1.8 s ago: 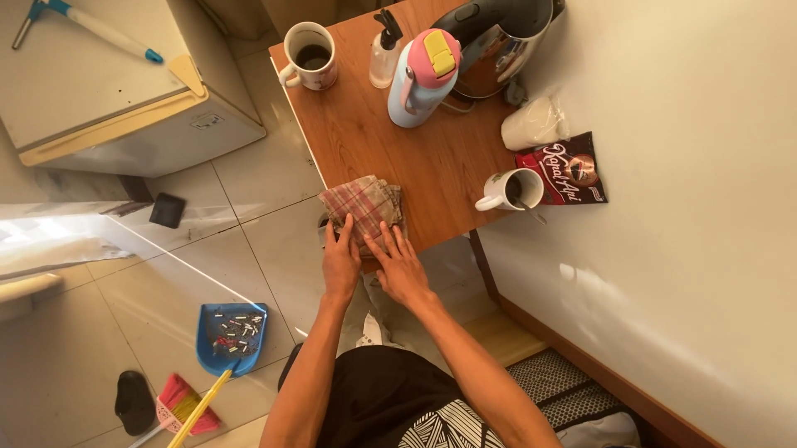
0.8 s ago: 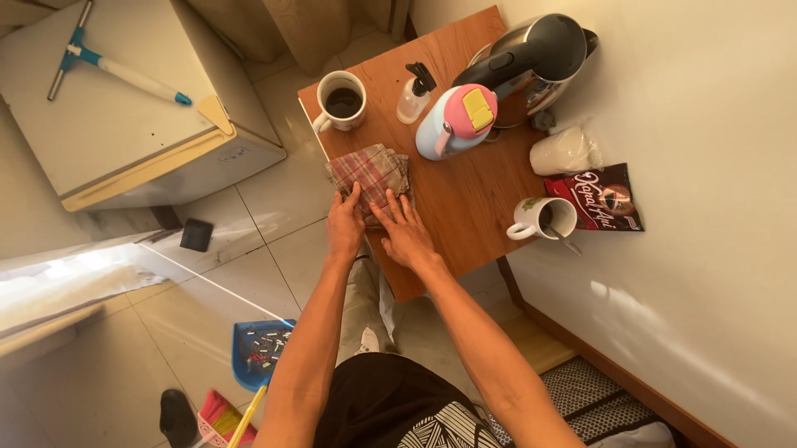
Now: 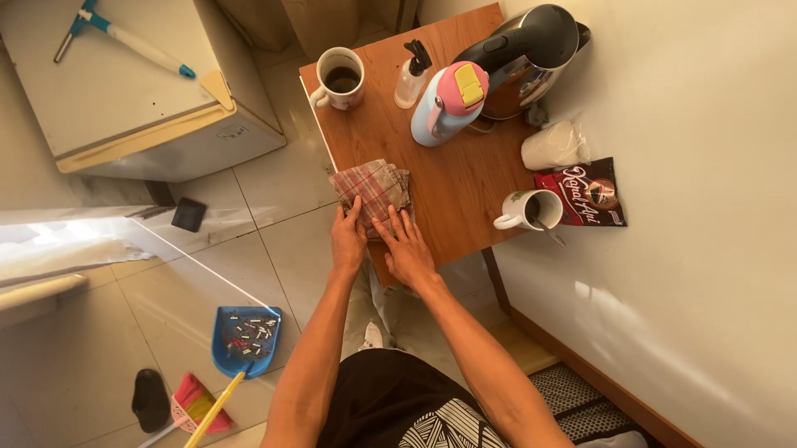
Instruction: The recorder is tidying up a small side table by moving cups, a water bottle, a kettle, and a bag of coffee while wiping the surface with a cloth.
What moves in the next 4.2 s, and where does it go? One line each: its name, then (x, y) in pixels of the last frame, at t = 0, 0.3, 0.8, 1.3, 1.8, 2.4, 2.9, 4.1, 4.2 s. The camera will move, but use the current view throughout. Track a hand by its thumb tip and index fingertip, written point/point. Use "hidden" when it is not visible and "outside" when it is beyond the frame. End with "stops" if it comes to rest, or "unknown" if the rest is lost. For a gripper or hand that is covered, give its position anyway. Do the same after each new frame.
plaid cloth: (371, 193) (375, 218) (374, 208) (362, 162) (362, 144) (372, 196) (376, 217) (358, 150) (359, 150)
left hand: (358, 222)/(357, 196) (364, 247)/(361, 221) (361, 237)/(361, 213) (346, 193)/(350, 166) (345, 169)/(349, 149) (360, 225)/(360, 203) (364, 247)/(365, 225) (345, 177)/(347, 155) (344, 176)/(346, 154)
right hand: (390, 255)/(375, 218) (396, 277)/(379, 243) (391, 271)/(376, 232) (376, 228)/(364, 186) (375, 211)/(363, 168) (390, 260)/(375, 220) (396, 279)/(379, 242) (372, 218)/(360, 174) (372, 217)/(359, 173)

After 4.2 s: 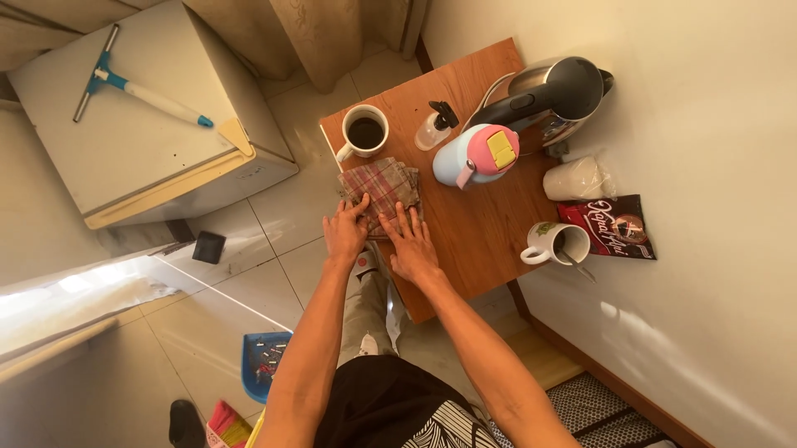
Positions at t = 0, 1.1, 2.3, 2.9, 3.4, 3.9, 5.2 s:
plaid cloth: (380, 192) (381, 223) (376, 200) (370, 203) stops
white coffee mug without spoon: (365, 132) (365, 132) (365, 132) (365, 132) (357, 120) (359, 127) (467, 260)
left hand: (366, 219)/(367, 196) (370, 258)/(369, 234) (359, 222)/(362, 200) (325, 162)/(322, 138) (337, 139)/(342, 93) (350, 153)/(349, 99) (447, 274)/(461, 235)
right hand: (395, 257)/(381, 215) (411, 291)/(388, 253) (405, 243)/(389, 221) (378, 168)/(388, 139) (354, 147)/(381, 96) (349, 154)/(375, 105) (455, 282)/(480, 238)

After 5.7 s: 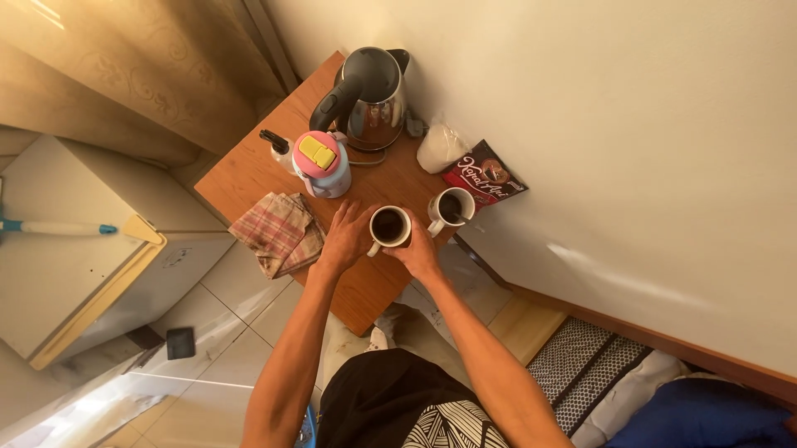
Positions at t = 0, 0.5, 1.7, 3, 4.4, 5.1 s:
white coffee mug without spoon: (390, 228) (394, 220) (395, 210) (418, 169) (420, 177) (428, 175)
left hand: (375, 241)/(376, 203) (377, 237)/(380, 195) (376, 240)/(375, 197) (398, 194)/(403, 150) (421, 217)/(401, 168) (389, 229)/(378, 193)
right hand: (381, 250)/(403, 208) (385, 242)/(406, 202) (375, 260)/(408, 226) (394, 211)/(427, 186) (432, 236)/(463, 214) (410, 265)/(434, 239)

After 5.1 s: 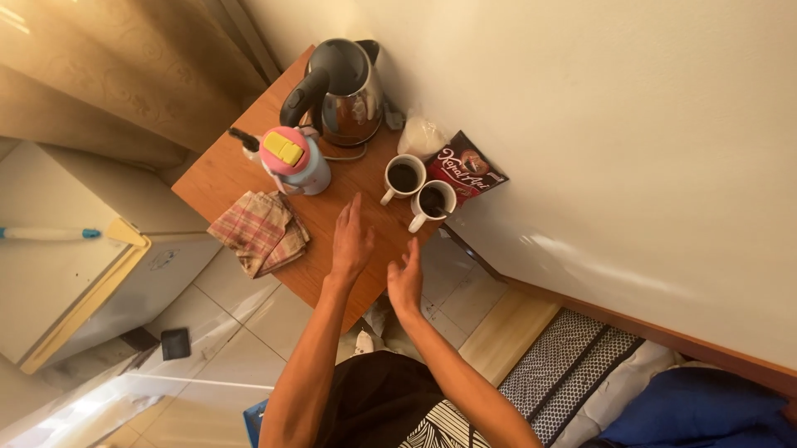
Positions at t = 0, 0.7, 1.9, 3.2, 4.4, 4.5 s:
plaid cloth: (259, 233) (274, 218) (236, 181) (300, 247) (256, 187) (259, 188)
left hand: (370, 230)/(357, 194) (280, 251)/(254, 227) (232, 209)/(206, 178) (310, 278)/(279, 256) (260, 214)/(233, 188) (263, 216)/(235, 189)
right hand: (393, 265)/(418, 238) (299, 262)/(280, 238) (262, 220)/(231, 194) (334, 290)/(306, 265) (296, 225)/(257, 200) (296, 227)/(259, 201)

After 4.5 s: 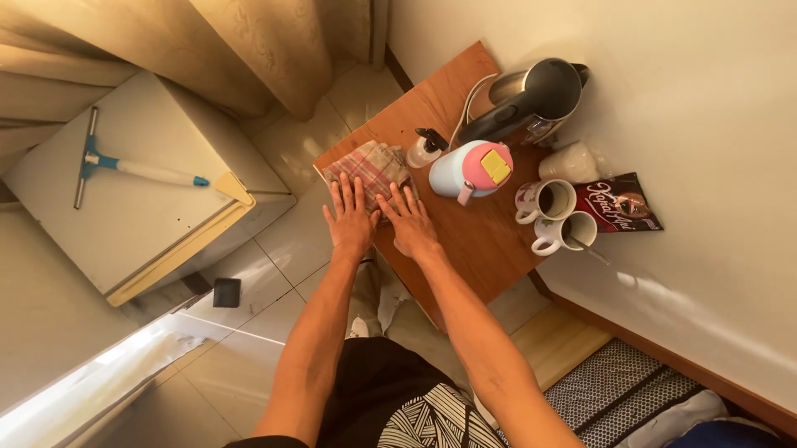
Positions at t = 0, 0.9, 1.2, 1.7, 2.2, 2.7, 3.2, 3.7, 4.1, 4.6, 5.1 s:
plaid cloth: (367, 175) (420, 264) (421, 267) (407, 244) (394, 219) (402, 222) (424, 259) (449, 287) (464, 286) (461, 267) (449, 275)
left hand: (378, 211)/(357, 178) (428, 298)/(409, 262) (429, 302)/(410, 267) (415, 280)/(396, 243) (396, 254)/(383, 214) (398, 258)/(390, 218) (419, 293)/(412, 255) (436, 316)/(436, 280) (444, 303)/(454, 272) (431, 276)/(450, 254) (430, 251)/(421, 223)
right hand: (408, 229)/(378, 195) (458, 316)/(429, 282) (457, 321)/(431, 286) (442, 296)/(415, 261) (420, 275)/(399, 236) (414, 281)/(406, 241) (435, 318)/(426, 279) (455, 348)/(447, 311) (454, 349)/(452, 310) (431, 316)/(441, 286) (454, 255)/(464, 246)

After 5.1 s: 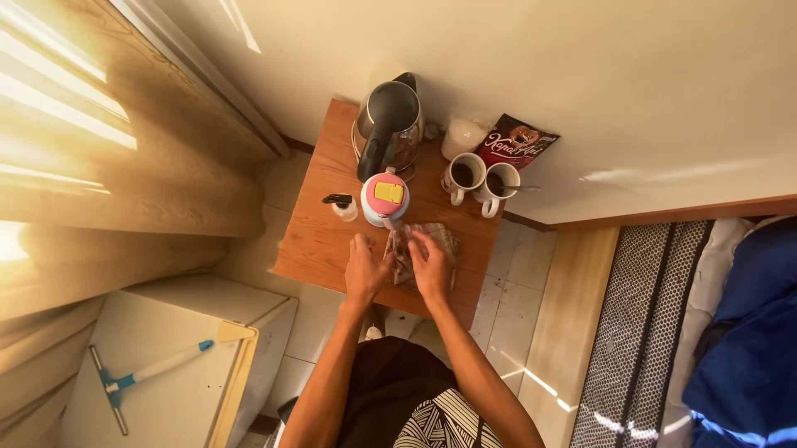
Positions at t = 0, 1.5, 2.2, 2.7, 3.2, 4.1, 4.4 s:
blue water bottle with pink lid: (385, 200) (418, 210) (497, 228) stops
left hand: (393, 254)/(371, 240) (408, 260)/(393, 208) (497, 282)/(482, 230) (513, 279)/(497, 232) (501, 278)/(494, 235) (446, 275)/(434, 250) (413, 272)/(416, 241)
right hand: (411, 244)/(415, 232) (408, 227)/(439, 189) (505, 249)/(540, 214) (519, 250)/(551, 216) (515, 258)/(557, 218) (464, 274)/(459, 252) (437, 284)/(436, 249)

